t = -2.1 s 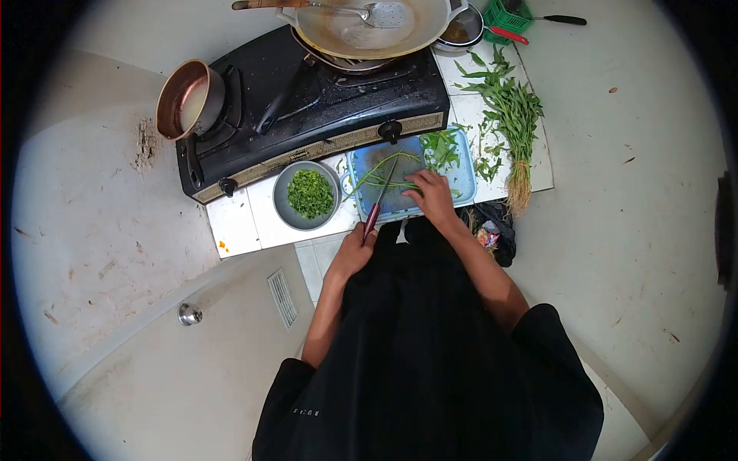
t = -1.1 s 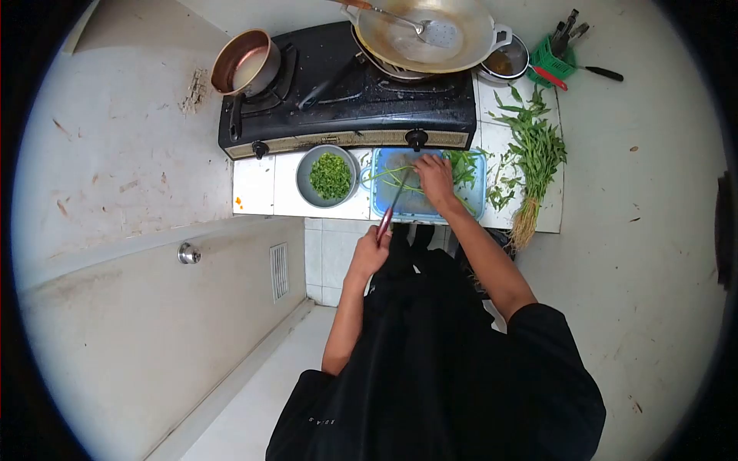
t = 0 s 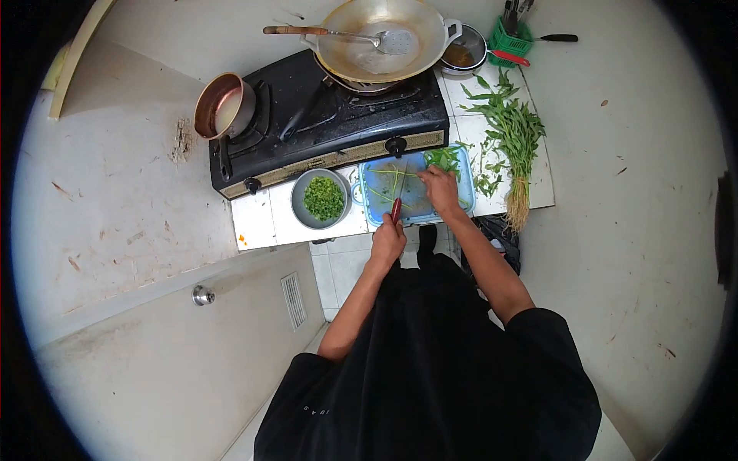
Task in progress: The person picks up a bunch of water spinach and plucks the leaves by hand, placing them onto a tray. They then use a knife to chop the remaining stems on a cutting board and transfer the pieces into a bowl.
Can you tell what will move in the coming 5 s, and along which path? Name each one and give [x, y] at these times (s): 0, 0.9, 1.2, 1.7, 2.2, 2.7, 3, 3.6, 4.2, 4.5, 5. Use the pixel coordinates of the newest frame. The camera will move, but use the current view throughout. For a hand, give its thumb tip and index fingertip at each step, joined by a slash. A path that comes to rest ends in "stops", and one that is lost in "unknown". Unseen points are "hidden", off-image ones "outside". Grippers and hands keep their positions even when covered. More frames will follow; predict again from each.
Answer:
kitchen knife with dark red handle: [399, 195] [397, 189] [376, 197] [367, 200] [356, 204] [359, 203] [362, 206] [353, 210] stops
thin green water spinach stems: [394, 180] [383, 193] [383, 193] [383, 193] [383, 193] [383, 193] [382, 202] [373, 197] [384, 195] [371, 180] [380, 184]
left hand: [400, 219]/[390, 218] [396, 215]/[388, 213] [376, 224]/[371, 225] [368, 224]/[364, 227] [358, 230]/[356, 233] [361, 228]/[357, 231] [362, 231]/[358, 234] [354, 235]/[351, 237] [356, 230]/[353, 235] stops
right hand: [426, 177]/[419, 173] [445, 185]/[443, 178] [451, 190]/[450, 184] [405, 172]/[402, 160] [437, 180]/[434, 172] [456, 200]/[456, 193] [411, 192]/[420, 192] [402, 202]/[405, 190] [395, 195]/[405, 192] [393, 185]/[395, 181] [404, 188]/[404, 182]

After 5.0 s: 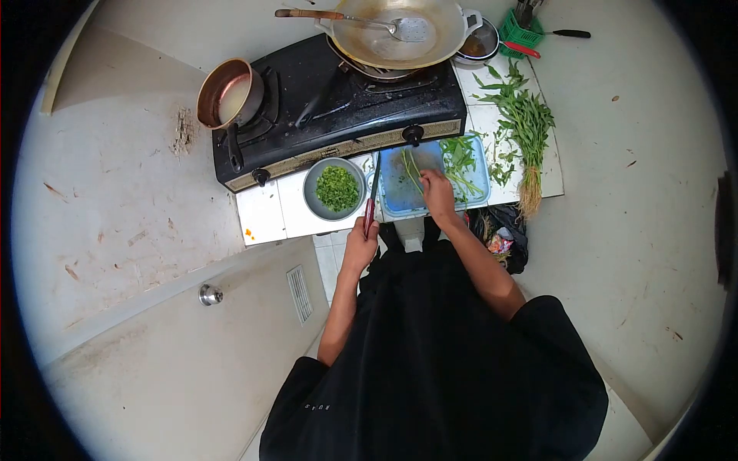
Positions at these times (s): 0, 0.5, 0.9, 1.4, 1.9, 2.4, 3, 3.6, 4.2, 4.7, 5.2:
kitchen knife with dark red handle: [374, 195] [398, 193] [404, 197] [408, 193] [386, 193] [375, 202] [378, 199] [394, 191] [396, 193] [396, 190] [404, 186]
thin green water spinach stems: [414, 173] [407, 175] [410, 178] [411, 176] [404, 172] [394, 171] [400, 172] [410, 171] stops
left hand: [376, 218]/[371, 223] [392, 216]/[386, 215] [398, 218]/[389, 219] [403, 217]/[393, 217] [385, 218]/[381, 219] [377, 225]/[373, 226] [381, 220]/[378, 224] [391, 214]/[388, 220] [391, 211]/[387, 214] [394, 208]/[389, 214] [400, 202]/[394, 208]
right hand: [422, 177]/[422, 171] [420, 186]/[417, 179] [422, 183]/[418, 181] [425, 185]/[422, 180] [407, 160]/[406, 157] [399, 176]/[398, 163] [411, 180]/[401, 160] [422, 181]/[413, 173] stops

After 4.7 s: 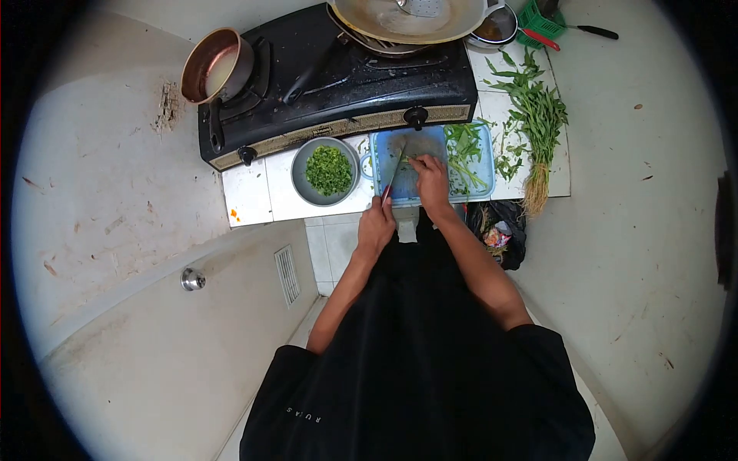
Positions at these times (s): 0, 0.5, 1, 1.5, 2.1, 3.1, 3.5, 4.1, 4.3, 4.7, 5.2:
kitchen knife with dark red handle: [393, 176] [402, 173] [399, 169] [405, 170] [405, 173] [406, 179] [408, 175] [408, 177] [409, 177] [403, 188] [405, 183]
left hand: [389, 197]/[383, 202] [397, 190]/[389, 195] [395, 188]/[389, 192] [400, 188]/[393, 192] [401, 192]/[393, 196] stops

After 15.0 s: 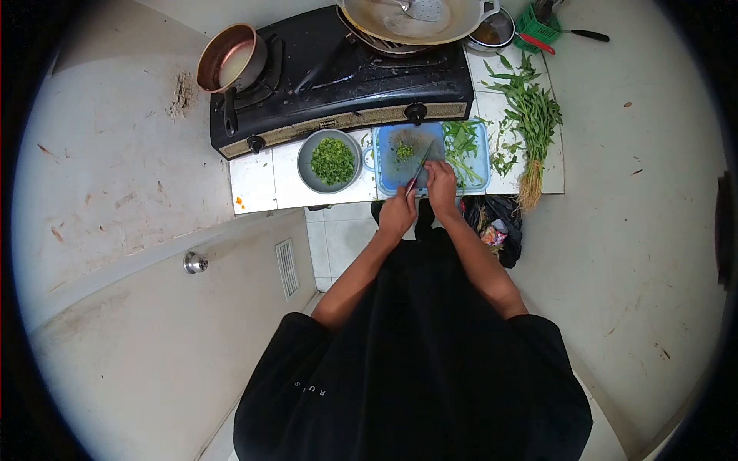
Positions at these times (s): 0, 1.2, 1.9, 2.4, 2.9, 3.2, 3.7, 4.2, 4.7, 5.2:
kitchen knife with dark red handle: [417, 173] [412, 184] [410, 178] [407, 184] [409, 178] [413, 176] [411, 175] [414, 175] [410, 182] [411, 186]
left hand: [414, 187]/[404, 191] [405, 202]/[395, 204] [406, 192]/[397, 195] [401, 200]/[392, 201] [405, 191]/[397, 193] [408, 192]/[399, 193] [407, 192]/[399, 194] [409, 193]/[402, 197] [403, 199]/[395, 200] [402, 201]/[396, 200]
right hand: [430, 165]/[428, 162] [432, 168]/[429, 163] [428, 159]/[431, 151] [428, 160]/[430, 151] [428, 161]/[430, 149] [428, 162]/[430, 151] [430, 162]/[431, 152] [429, 163]/[431, 153] [429, 160]/[430, 153] [462, 159]/[462, 155]

